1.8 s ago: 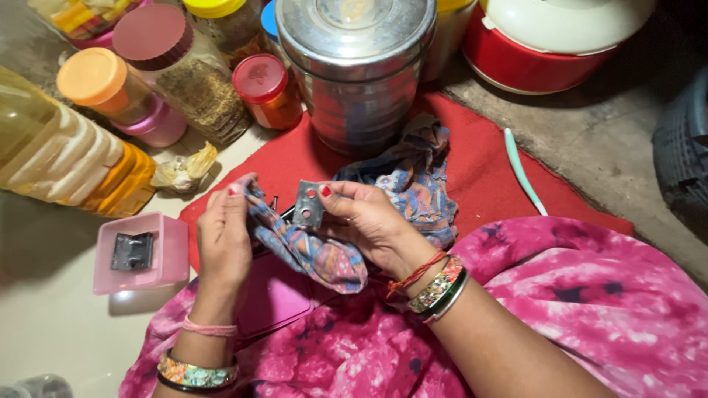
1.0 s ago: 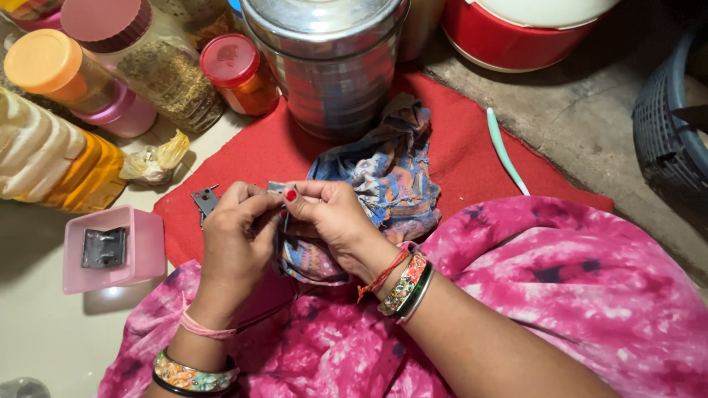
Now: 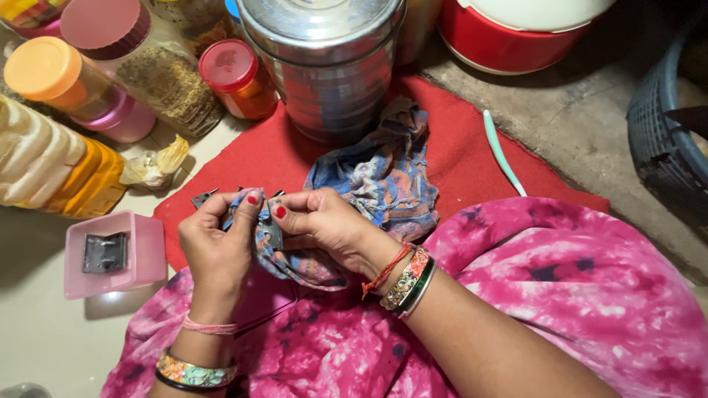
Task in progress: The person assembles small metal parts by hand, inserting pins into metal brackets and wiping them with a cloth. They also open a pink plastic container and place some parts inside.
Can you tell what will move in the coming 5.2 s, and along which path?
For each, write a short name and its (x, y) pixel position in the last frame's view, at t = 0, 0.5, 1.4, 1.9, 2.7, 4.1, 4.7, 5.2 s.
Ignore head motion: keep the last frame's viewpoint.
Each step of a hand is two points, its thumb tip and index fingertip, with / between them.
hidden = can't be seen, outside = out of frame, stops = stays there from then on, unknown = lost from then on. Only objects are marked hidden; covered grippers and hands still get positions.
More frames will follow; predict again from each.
blue patterned cloth: (363, 186) (373, 186) (359, 177) (368, 182) (370, 184) (365, 196) (383, 200) (394, 197)
bent metal bracket with holes: (273, 219) (283, 178) (278, 207) (285, 196) (277, 194) (277, 207) (263, 215) (272, 202)
left hand: (256, 196)/(258, 195) (270, 210)/(273, 208) (237, 194)/(234, 190) (292, 222)/(291, 207) (283, 210)/(278, 202) (274, 226)/(268, 219) (241, 239)/(231, 219) (256, 211)/(253, 200)
right hand: (277, 210)/(266, 216) (301, 175)/(290, 162) (291, 186)/(281, 207) (296, 187)/(290, 200) (289, 194)/(279, 200) (288, 203)/(274, 212) (276, 210)/(268, 213) (276, 220)/(269, 225)

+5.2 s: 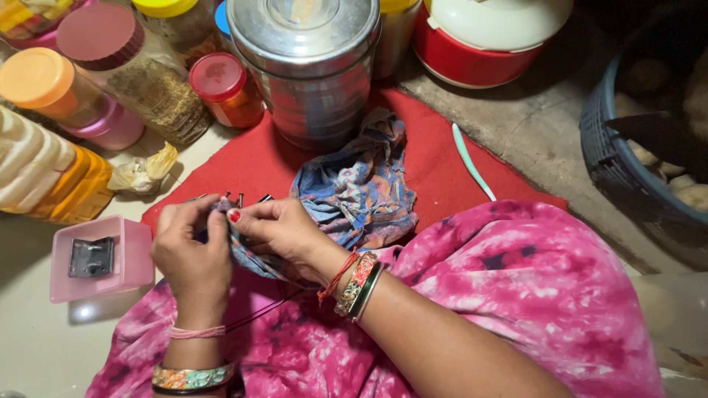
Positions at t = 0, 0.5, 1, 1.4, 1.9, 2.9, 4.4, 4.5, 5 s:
blue patterned cloth: (345, 193) (342, 184) (346, 187) (341, 182) (324, 184) (319, 188) (311, 181) (312, 181) (308, 187)
bent metal bracket with holes: (233, 201) (241, 189) (234, 199) (248, 200) (244, 221) (235, 218) (248, 205) (249, 214) (255, 216)
left hand: (216, 210)/(213, 199) (239, 219)/(238, 209) (227, 212)/(222, 203) (244, 213)/(241, 198) (233, 211)/(229, 201) (210, 208)/(210, 210) (256, 235)/(255, 224) (247, 224)/(243, 217) (207, 209)/(204, 204)
right hand: (236, 218)/(231, 223) (252, 184)/(244, 193) (247, 189)/(234, 201) (250, 185)/(235, 188) (248, 197)/(228, 212) (241, 201)/(220, 206) (265, 198)/(240, 204) (258, 204)/(246, 200) (265, 188)/(250, 198)

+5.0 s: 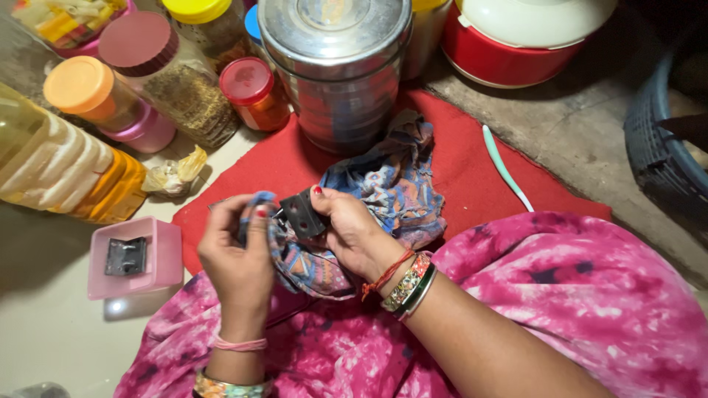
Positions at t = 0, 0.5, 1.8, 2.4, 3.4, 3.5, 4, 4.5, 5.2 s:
blue patterned cloth: (374, 193) (388, 190) (398, 204) (388, 184) (388, 184) (388, 184) (388, 184) (399, 182) (409, 173)
bent metal bracket with holes: (302, 214) (315, 214) (323, 180) (314, 179) (332, 219) (335, 222) (335, 240) (339, 220) (329, 228)
flat dark metal plate with holes: (227, 209) (227, 209) (227, 209) (227, 209) (226, 211) (232, 211) (289, 215) (310, 180) (284, 194)
left hand: (260, 208)/(257, 202) (293, 228)/(294, 212) (305, 220)/(289, 211) (350, 252)/(351, 226) (236, 221)/(217, 216) (228, 213)/(218, 211) (271, 197)/(273, 185) (315, 253)/(311, 249) (317, 190)/(306, 185)
right hand: (313, 187)/(298, 196) (311, 191)/(307, 208) (334, 157)/(318, 166) (331, 158)/(317, 162) (317, 188)/(304, 192) (311, 182)/(301, 194) (291, 198)/(281, 225) (323, 163)/(295, 182) (323, 162)/(305, 197)

